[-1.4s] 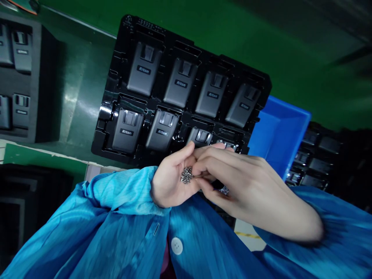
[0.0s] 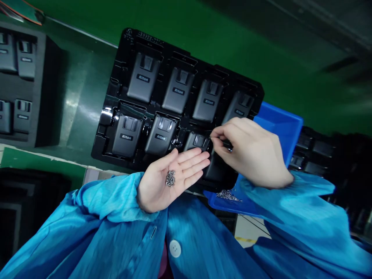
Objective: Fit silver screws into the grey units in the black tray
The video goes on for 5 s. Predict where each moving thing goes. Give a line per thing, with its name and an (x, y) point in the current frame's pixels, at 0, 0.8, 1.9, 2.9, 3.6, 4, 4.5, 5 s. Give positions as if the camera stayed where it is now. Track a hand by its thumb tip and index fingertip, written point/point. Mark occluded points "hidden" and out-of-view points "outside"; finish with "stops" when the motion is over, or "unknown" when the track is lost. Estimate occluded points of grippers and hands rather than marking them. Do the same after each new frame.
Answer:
small pile of silver screws: (170, 178) (172, 179) (173, 183) (172, 182) (170, 181) (169, 180) (164, 180) (161, 181)
left hand: (177, 148)/(203, 149) (176, 147)/(207, 150) (176, 153)/(190, 167) (174, 152)/(200, 161) (174, 149)/(198, 151) (174, 148)/(198, 149) (168, 148)/(196, 155) (167, 150)/(172, 167)
right hand: (218, 136)/(218, 137) (208, 164)/(207, 160) (178, 178)/(181, 177) (189, 171)/(191, 172) (193, 131)/(197, 134) (200, 143)/(193, 134) (175, 173)/(173, 170) (169, 172)/(171, 175)

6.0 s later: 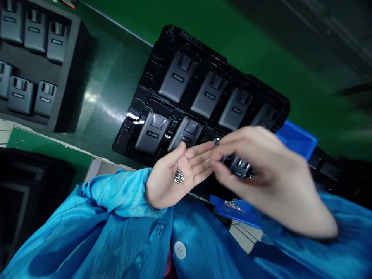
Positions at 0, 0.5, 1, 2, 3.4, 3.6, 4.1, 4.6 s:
small pile of silver screws: (179, 177) (163, 168) (165, 167) (170, 176) (163, 170) (163, 171) (161, 178) (161, 175)
left hand: (184, 142)/(215, 144) (166, 133)/(192, 131) (167, 133)/(193, 131) (172, 143)/(194, 152) (161, 137)/(189, 134) (160, 137)/(193, 134) (161, 144)/(178, 157) (163, 142)/(185, 153)
right hand: (211, 156)/(213, 159) (209, 121)/(208, 125) (209, 139)/(204, 127) (174, 169)/(176, 169) (193, 126)/(186, 120) (191, 138)/(186, 134) (162, 169)/(167, 166) (168, 168)/(174, 168)

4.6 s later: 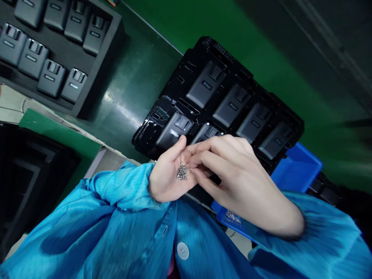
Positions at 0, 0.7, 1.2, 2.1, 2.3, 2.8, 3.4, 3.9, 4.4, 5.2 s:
small pile of silver screws: (182, 172) (185, 167) (187, 165) (187, 168) (187, 168) (184, 166) (150, 156) (152, 156) (163, 163) (155, 160)
left hand: (185, 141)/(214, 153) (189, 140)/(215, 155) (189, 140)/(224, 139) (188, 143)/(214, 148) (187, 144)/(212, 148) (185, 142)/(219, 143) (148, 131)/(173, 124) (148, 131)/(173, 125) (161, 133)/(195, 130) (152, 133)/(180, 128)
right hand: (191, 166)/(196, 167) (184, 176)/(186, 174) (211, 164)/(207, 166) (197, 158)/(201, 159) (198, 157)/(201, 155) (197, 159)/(203, 161) (197, 118)/(197, 122) (198, 132)/(194, 125) (179, 154)/(178, 154) (192, 119)/(192, 118)

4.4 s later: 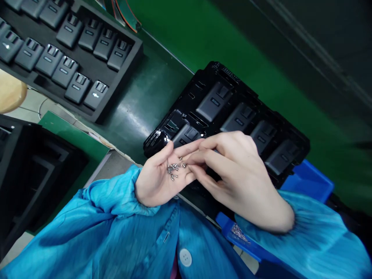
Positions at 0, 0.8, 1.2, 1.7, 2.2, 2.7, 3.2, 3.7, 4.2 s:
small pile of silver screws: (174, 169) (166, 166) (162, 164) (162, 163) (187, 169) (232, 186) (250, 186) (240, 184) (252, 191)
single silver screw: hidden (201, 131) (188, 124) (186, 124) hidden hidden hidden hidden hidden
left hand: (173, 141)/(205, 141) (164, 141)/(191, 138) (159, 139)/(183, 136) (158, 139)/(181, 135) (189, 140)/(225, 143) (233, 158)/(281, 174) (247, 160)/(291, 181) (244, 156)/(280, 165) (248, 162)/(304, 186)
right hand: (191, 162)/(190, 162) (203, 131)/(203, 130) (190, 121)/(193, 125) (189, 123)/(190, 122) (212, 165)/(206, 163) (250, 184)/(247, 185) (262, 182)/(260, 186) (268, 184)/(263, 185) (264, 181)/(259, 183)

